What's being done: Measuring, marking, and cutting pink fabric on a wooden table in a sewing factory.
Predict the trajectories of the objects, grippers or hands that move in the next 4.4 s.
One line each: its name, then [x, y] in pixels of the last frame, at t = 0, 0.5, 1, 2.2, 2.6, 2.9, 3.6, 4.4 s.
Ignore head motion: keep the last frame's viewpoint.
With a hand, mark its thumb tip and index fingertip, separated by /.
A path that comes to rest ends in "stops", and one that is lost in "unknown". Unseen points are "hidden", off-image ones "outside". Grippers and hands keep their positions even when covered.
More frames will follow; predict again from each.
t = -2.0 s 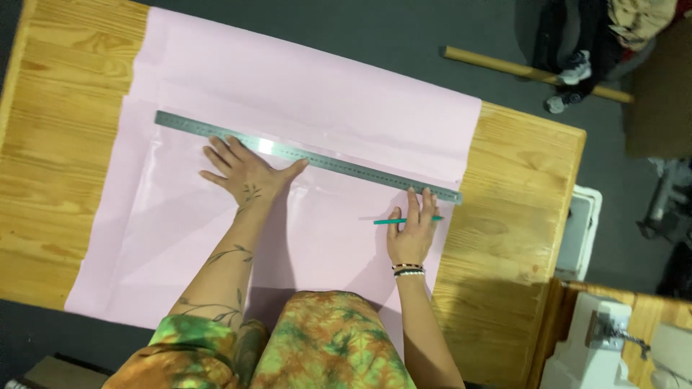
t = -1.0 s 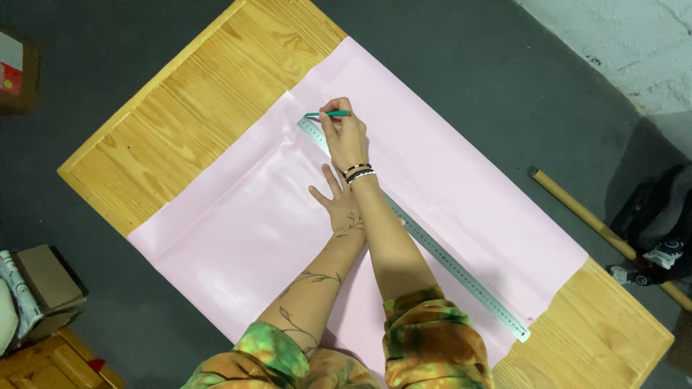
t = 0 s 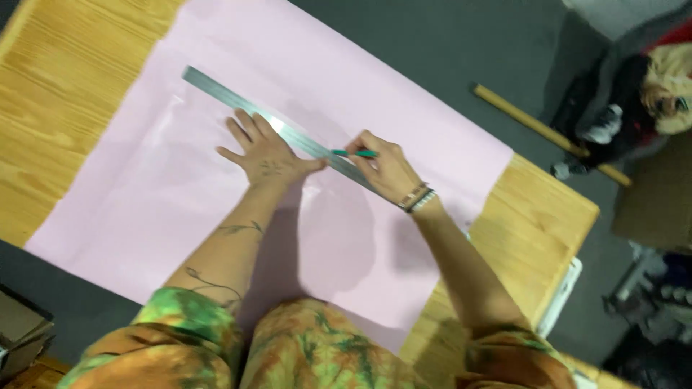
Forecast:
green pencil: [355, 152] [481, 232] [523, 247] [423, 256] [426, 254] [427, 253] [412, 245] [412, 246]
left hand: [326, 165]/[254, 120] [332, 169]/[249, 116] [331, 168]/[249, 117] [329, 187]/[256, 121] [330, 191]/[257, 121] stops
right hand: [351, 157]/[351, 151] [479, 235]/[475, 233] [510, 241]/[501, 236] [406, 232]/[407, 230] [407, 231]/[416, 228] [408, 231]/[419, 224] [367, 212]/[410, 219] [376, 215]/[406, 217]

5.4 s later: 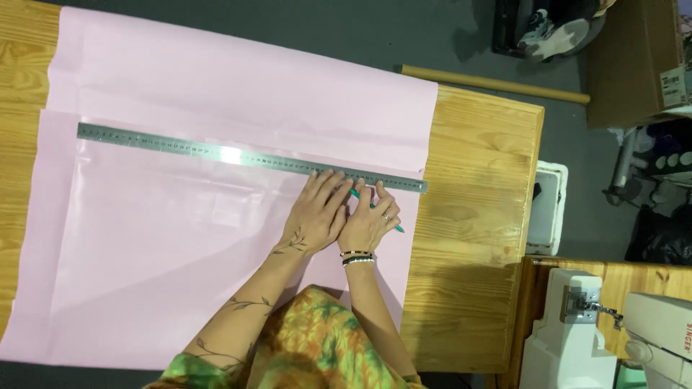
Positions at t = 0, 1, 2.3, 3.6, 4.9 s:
green pencil: [376, 211] [378, 211] [380, 210] [394, 212] [450, 168]
left hand: [342, 207]/[354, 180] [240, 176]/[234, 155] [204, 163]/[173, 141] [373, 223]/[367, 179] [374, 223]/[374, 179]
right hand: [344, 202]/[361, 186] [336, 199]/[360, 183] [338, 197]/[363, 185] [373, 210]/[379, 184] [436, 165]/[440, 169]

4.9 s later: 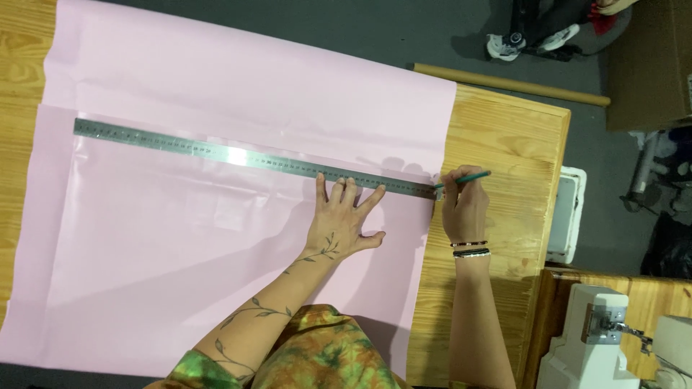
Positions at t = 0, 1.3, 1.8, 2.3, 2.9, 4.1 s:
long steel ruler: [263, 160] [257, 164] [261, 165] [263, 163] [457, 258] [449, 271]
green pencil: [465, 178] [215, 114] [365, 146] [391, 181] [455, 368] [481, 347]
left hand: [381, 234]/[383, 187] [389, 252]/[375, 191] [378, 246]/[374, 194] [301, 361]/[308, 336] [222, 385]/[240, 364] outside
right hand: [450, 174]/[454, 179] [207, 132]/[218, 130] [368, 170]/[365, 153] [390, 192]/[394, 181] [449, 367]/[456, 355] outside

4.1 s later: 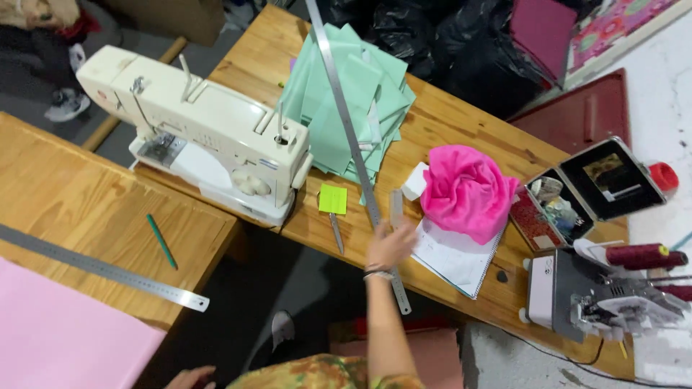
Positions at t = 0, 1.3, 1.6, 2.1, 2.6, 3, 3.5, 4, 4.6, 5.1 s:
translucent plastic pin box: [397, 207] [107, 356] [80, 363] outside outside outside outside outside hidden hidden
translucent plastic box lid: hidden [85, 261] [123, 254] stops
small bunch of sewing pins: hidden hidden hidden hidden hidden hidden [16, 370] [30, 353] stops
left hand: [214, 379]/[218, 364] [77, 386]/[58, 371] outside outside outside outside outside outside outside outside
right hand: [379, 223]/[390, 220] [59, 280]/[61, 257] [23, 307]/[31, 290] outside outside outside [21, 361]/[19, 362] [39, 351]/[37, 350] [56, 307]/[53, 317] [56, 311]/[53, 319]

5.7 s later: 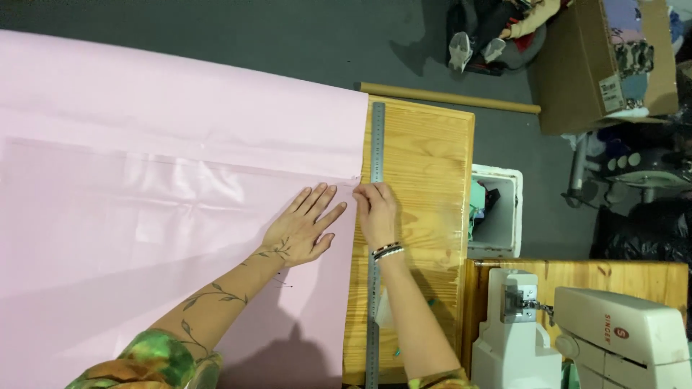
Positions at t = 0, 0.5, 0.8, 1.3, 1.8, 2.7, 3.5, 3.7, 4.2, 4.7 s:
dark-headed sewing pin: [356, 191] [357, 188] [357, 188] [354, 188] [355, 189] [356, 191] [342, 191] [340, 190] hidden hidden
left hand: [334, 235]/[345, 204] [334, 235]/[340, 196] [334, 235]/[340, 196] [336, 237]/[342, 194] [339, 238]/[346, 193] [338, 239]/[336, 189] [339, 240]/[338, 191] [337, 240]/[338, 192] [340, 236]/[343, 195] [291, 231]/[304, 208]
right hand: [356, 192]/[357, 190] [361, 189]/[357, 187] [359, 190]/[357, 187] [359, 193]/[357, 188] [358, 193]/[356, 188] [361, 190]/[358, 189] [346, 193]/[345, 188] [340, 194]/[344, 183] [353, 206]/[343, 191] [343, 213]/[340, 188]

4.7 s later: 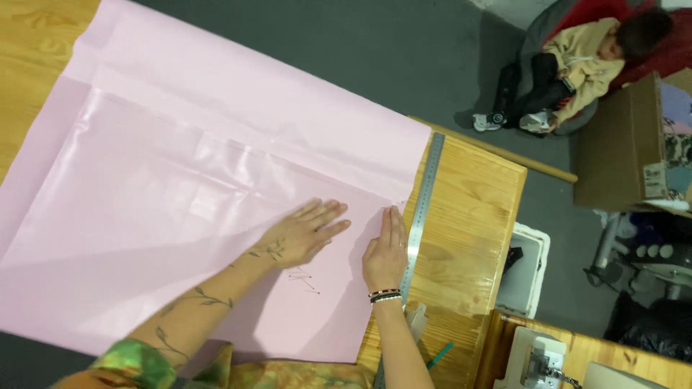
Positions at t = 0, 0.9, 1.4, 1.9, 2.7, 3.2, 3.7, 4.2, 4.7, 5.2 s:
dark-headed sewing pin: hidden [316, 298] [322, 178] [323, 183] [321, 181] [315, 183] stops
left hand: [332, 240]/[349, 221] [295, 232]/[308, 201] [294, 222]/[305, 194] [296, 215]/[300, 179] [297, 221]/[296, 179] [298, 225]/[303, 182] [298, 212]/[304, 181] [264, 203]/[289, 179] [279, 200]/[276, 193] [260, 209]/[264, 206]
right hand: [382, 235]/[386, 210] [319, 297]/[327, 298] [324, 181]/[324, 179] [325, 186]/[325, 185] [325, 184]/[324, 184] [318, 183]/[319, 180] [310, 268]/[316, 257] [308, 278]/[308, 275] [311, 280]/[314, 278] [301, 291]/[306, 286]

